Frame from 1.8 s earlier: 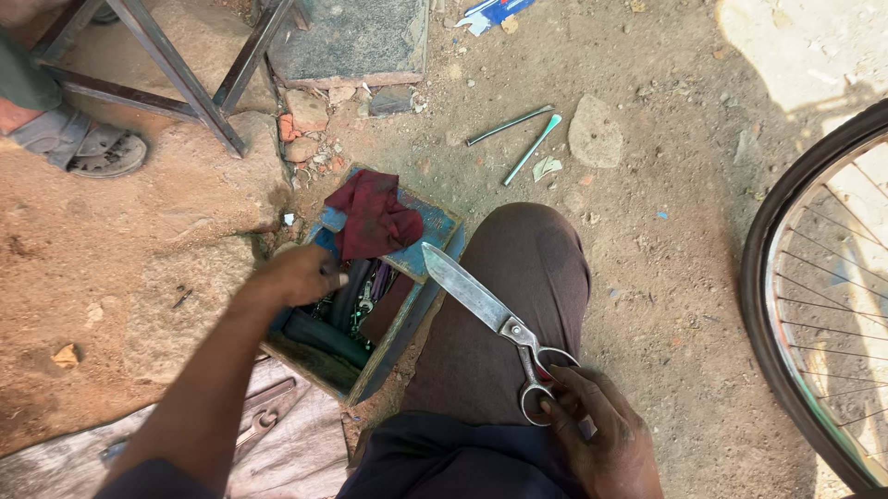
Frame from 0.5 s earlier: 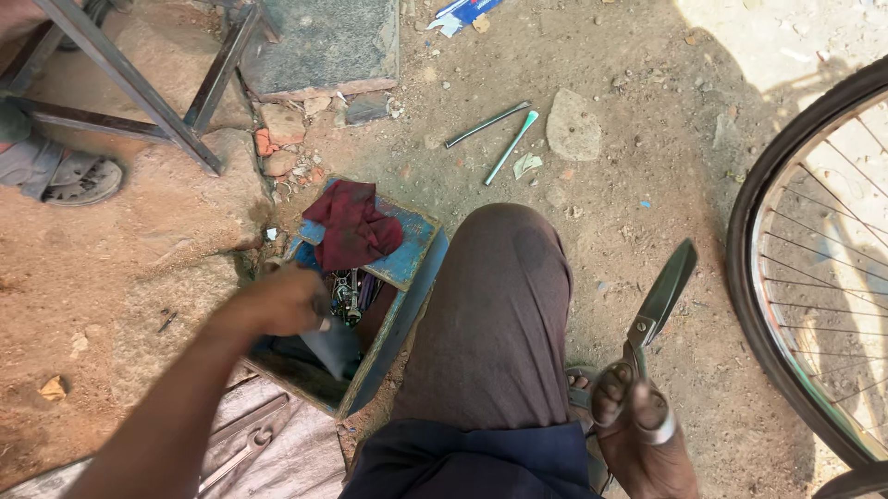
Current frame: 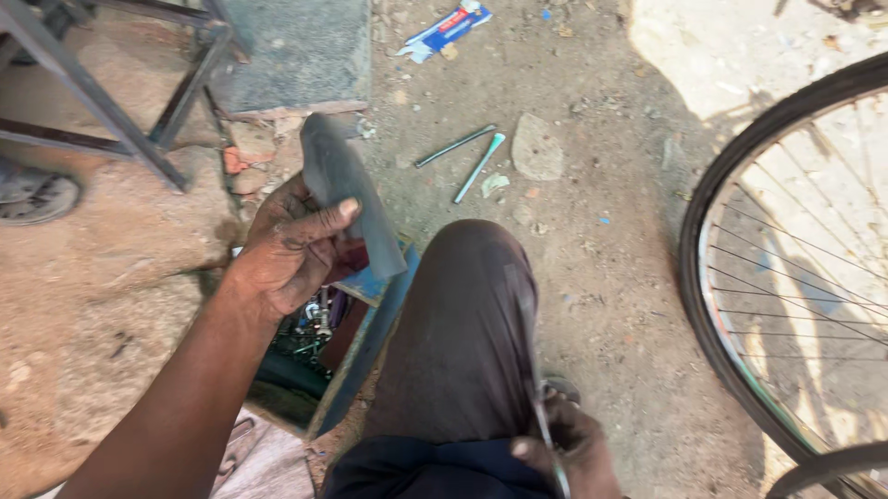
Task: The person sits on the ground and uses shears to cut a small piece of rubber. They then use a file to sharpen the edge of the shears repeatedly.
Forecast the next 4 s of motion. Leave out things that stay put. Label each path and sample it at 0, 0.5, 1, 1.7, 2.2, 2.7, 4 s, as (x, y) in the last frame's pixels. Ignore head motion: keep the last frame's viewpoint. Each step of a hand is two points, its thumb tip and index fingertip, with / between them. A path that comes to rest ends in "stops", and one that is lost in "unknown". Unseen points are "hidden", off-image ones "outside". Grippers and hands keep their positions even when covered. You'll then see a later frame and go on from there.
large metal shears: (538, 402) (530, 401) (546, 412) (535, 416) (538, 426) (541, 422) (617, 368)
large dark rubber tube piece: (350, 194) (433, 215) (484, 283) (489, 301) (493, 296) (466, 268) hidden
small square rubber patch: hidden hidden hidden hidden hidden (417, 331) (617, 292)
left hand: (336, 202)/(339, 183) (432, 234)/(446, 208) (455, 322)/(436, 238) (450, 338)/(466, 290) (451, 346)/(475, 291) (406, 336)/(434, 258) (614, 282)/(633, 264)
right hand: (526, 442)/(541, 422) (520, 466)/(534, 431) (532, 464)/(550, 453) (539, 482)/(558, 472) (538, 489)/(567, 481) outside/(574, 476) (567, 392)/(612, 418)

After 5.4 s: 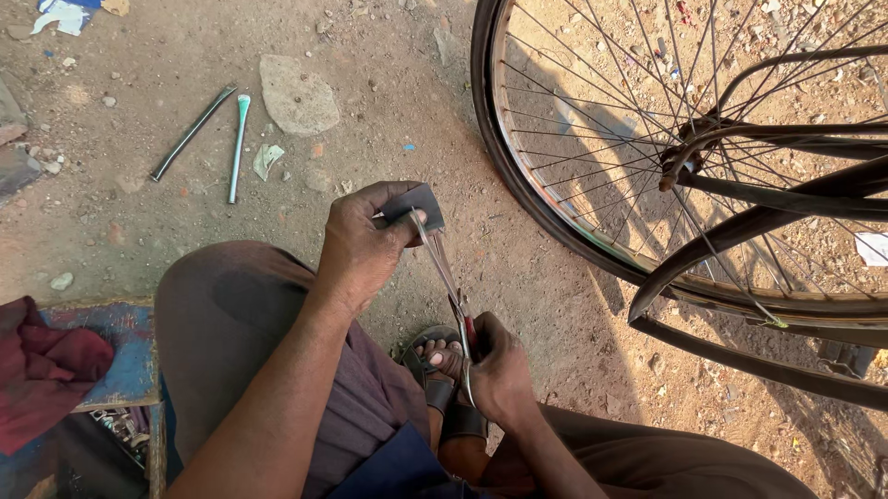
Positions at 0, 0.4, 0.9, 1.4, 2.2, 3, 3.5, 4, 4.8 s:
large metal shears: (458, 305) (472, 298) (483, 291) (467, 296) (471, 295) (477, 293) (458, 303) stops
small square rubber patch: (415, 211) (430, 225) (415, 215) (429, 217) (422, 215) (421, 216) (414, 222) (420, 234) (414, 223)
left hand: (422, 216)/(424, 189) (438, 236)/(444, 214) (417, 222)/(412, 171) (428, 218)/(417, 191) (434, 215)/(436, 194) (432, 216)/(429, 182) (422, 233)/(425, 204) (426, 238)/(429, 217) (417, 227)/(421, 199)
right hand: (432, 360)/(472, 351) (435, 350)/(482, 346) (451, 337)/(481, 348) (433, 349)/(480, 348) (443, 344)/(480, 345) (450, 337)/(473, 348) (424, 351)/(475, 343) stops

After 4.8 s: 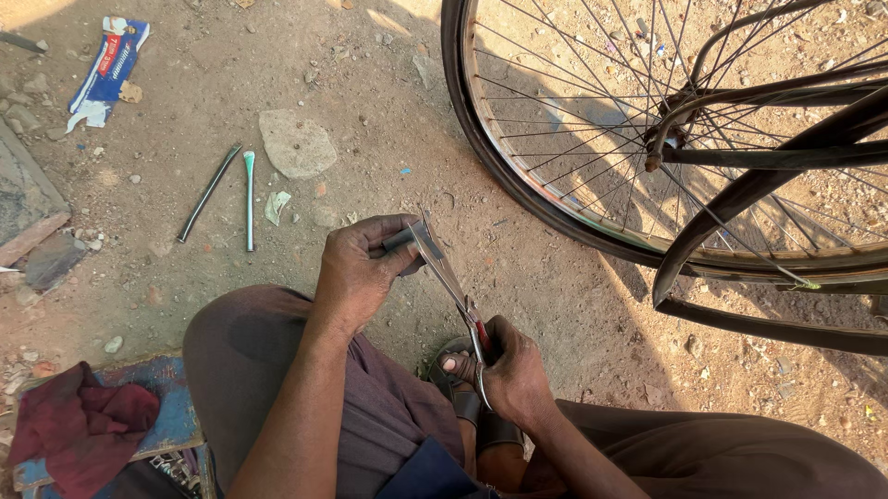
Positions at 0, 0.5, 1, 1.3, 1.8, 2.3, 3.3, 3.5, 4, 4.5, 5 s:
small square rubber patch: (412, 243) (417, 248) (401, 229) (415, 240) (421, 242) (426, 256) (407, 242) (417, 245) (424, 255) (430, 263) (419, 251)
left hand: (416, 246)/(416, 220) (425, 250)/(425, 226) (411, 240)/(400, 197) (421, 249)/(422, 222) (428, 248)/(428, 224) (428, 259)/(430, 224) (419, 239)/(397, 188) (428, 246)/(421, 221) (433, 256)/(421, 223) (441, 256)/(432, 237) (430, 249)/(406, 197)
right hand: (441, 364)/(486, 357) (447, 363)/(492, 360) (449, 356)/(489, 360) (444, 363)/(491, 355) (453, 360)/(497, 364) (459, 363)/(474, 359) (463, 354)/(488, 360) (457, 364)/(478, 361) stops

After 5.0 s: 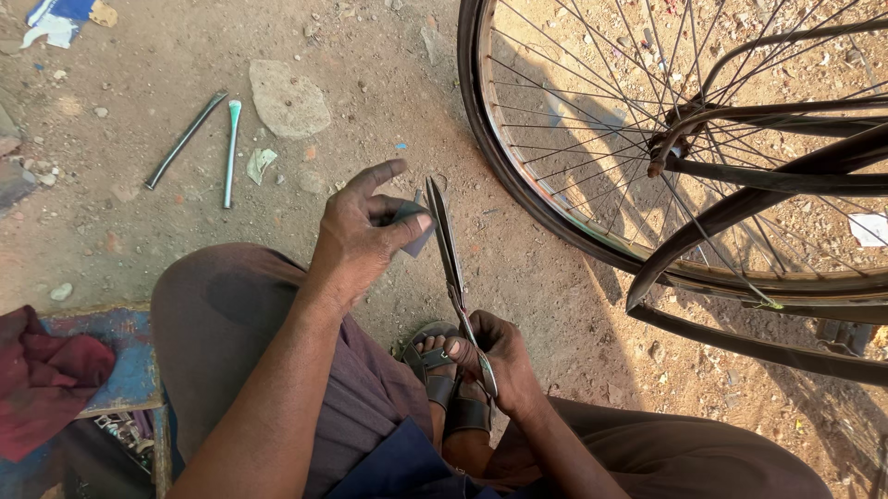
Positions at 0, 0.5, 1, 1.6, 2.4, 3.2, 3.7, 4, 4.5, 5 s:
small square rubber patch: (413, 229) (426, 241) (424, 242) (409, 225) (419, 225) (402, 232) (403, 229) (416, 250) (397, 219) (420, 235)
left hand: (425, 227)/(405, 171) (434, 238)/(427, 216) (429, 236)/(420, 212) (409, 206)/(402, 193) (416, 228)/(416, 206) (406, 222)/(404, 201) (409, 226)/(410, 204) (424, 242)/(421, 218) (408, 221)/(394, 169) (428, 233)/(419, 213)
right hand: (444, 348)/(460, 348) (444, 347)/(456, 346) (446, 344)/(459, 345) (436, 345)/(456, 342) (417, 348)/(469, 345) (418, 351)/(471, 351) (424, 348)/(457, 352) (430, 349)/(450, 347) (435, 350)/(440, 342) (443, 346)/(445, 339)

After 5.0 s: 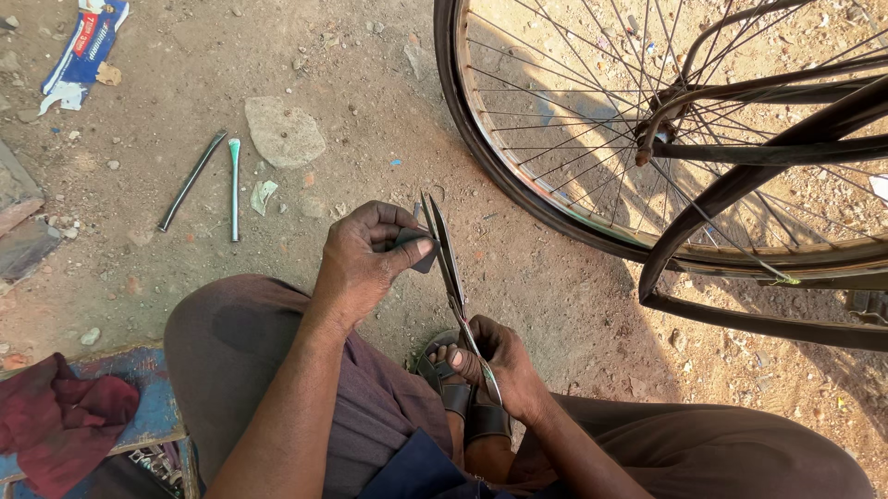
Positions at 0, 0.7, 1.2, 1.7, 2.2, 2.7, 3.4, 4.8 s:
large metal shears: (457, 305) (462, 302) (468, 298) (473, 297) (471, 299) (460, 307) (461, 286) hidden
small square rubber patch: (416, 248) (407, 238) (428, 245) (421, 239) (416, 229) (428, 241) (361, 222) hidden
left hand: (423, 245)/(413, 226) (412, 233)/(413, 200) (432, 243)/(434, 226) (426, 235)/(427, 215) (425, 234)/(425, 207) (431, 241)/(434, 216) (383, 199)/(377, 193) (227, 488)/(203, 483)
right hand: (450, 355)/(454, 347) (448, 346)/(468, 350) (442, 349)/(486, 344) (455, 335)/(478, 340) (460, 338)/(480, 346) (450, 352)/(472, 349) (457, 334)/(488, 315) (462, 377)/(469, 344)

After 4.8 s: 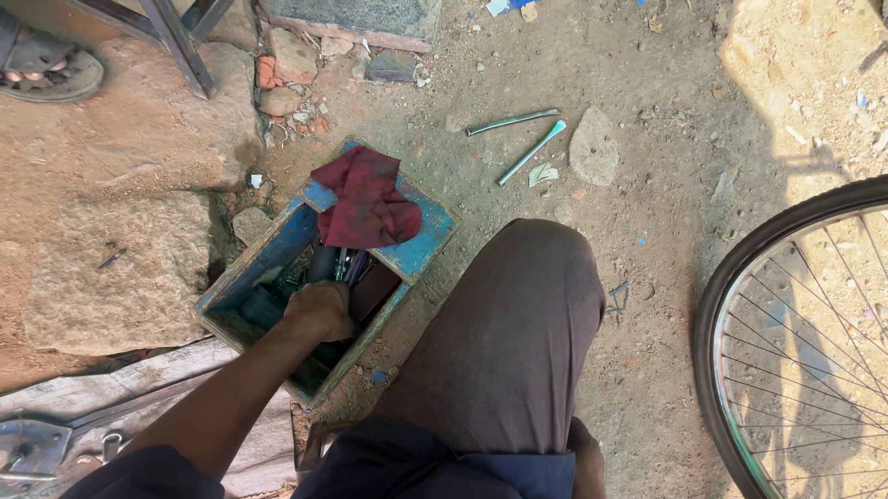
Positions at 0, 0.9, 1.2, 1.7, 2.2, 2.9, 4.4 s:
small square rubber patch: hidden hidden (596, 307) (588, 281) (597, 275) (619, 288) (647, 402)
flat reddish-brown file: (372, 291) (715, 425) outside (786, 472) (773, 461) (754, 399) (694, 461)
left hand: (342, 327)/(328, 306) (662, 398)/(717, 323) (639, 283)/(627, 295) (610, 280)/(606, 283) (595, 275)/(595, 271) (610, 307)/(616, 295) (632, 414)/(644, 413)
right hand: (537, 431)/(554, 412) outside/(763, 433) (761, 495)/(731, 483) (745, 451)/(767, 472) (774, 455)/(774, 449) (776, 400)/(751, 361) (721, 440)/(756, 442)

